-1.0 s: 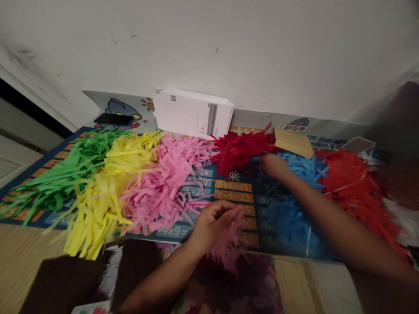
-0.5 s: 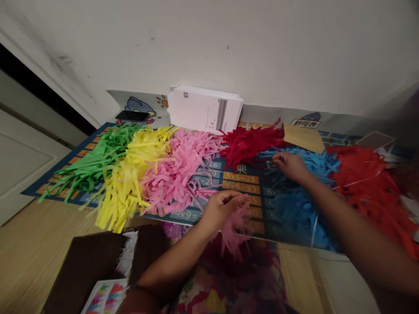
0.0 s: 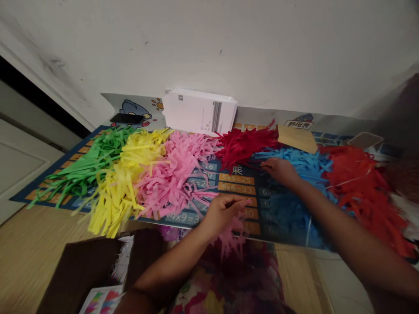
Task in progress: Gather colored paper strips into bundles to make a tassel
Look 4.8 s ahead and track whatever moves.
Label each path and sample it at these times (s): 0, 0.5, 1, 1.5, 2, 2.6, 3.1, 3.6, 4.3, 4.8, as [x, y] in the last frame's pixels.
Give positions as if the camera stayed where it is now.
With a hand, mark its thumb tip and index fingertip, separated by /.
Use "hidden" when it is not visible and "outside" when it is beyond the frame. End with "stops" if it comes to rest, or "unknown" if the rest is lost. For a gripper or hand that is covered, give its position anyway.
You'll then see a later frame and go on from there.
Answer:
bundle of pink paper strips: [232, 232] [231, 225] [237, 229] [238, 232] [237, 234] [237, 235] [239, 233] [245, 225] [249, 223] [242, 229]
left hand: [250, 201]/[250, 205] [243, 193]/[243, 197] [252, 205]/[256, 205] [255, 209]/[257, 211] [255, 213]/[257, 212] [258, 216]/[256, 213] [254, 211]/[259, 211] [256, 208]/[255, 211] [251, 205]/[260, 206] [249, 205]/[251, 204]
right hand: [263, 168]/[259, 168] [259, 175]/[256, 174] [257, 207]/[258, 202] [258, 211]/[262, 210] [256, 214]/[256, 211] [259, 213]/[255, 212] [261, 211]/[257, 210] [272, 208]/[265, 207] [375, 156]/[373, 158] [387, 155]/[386, 160]

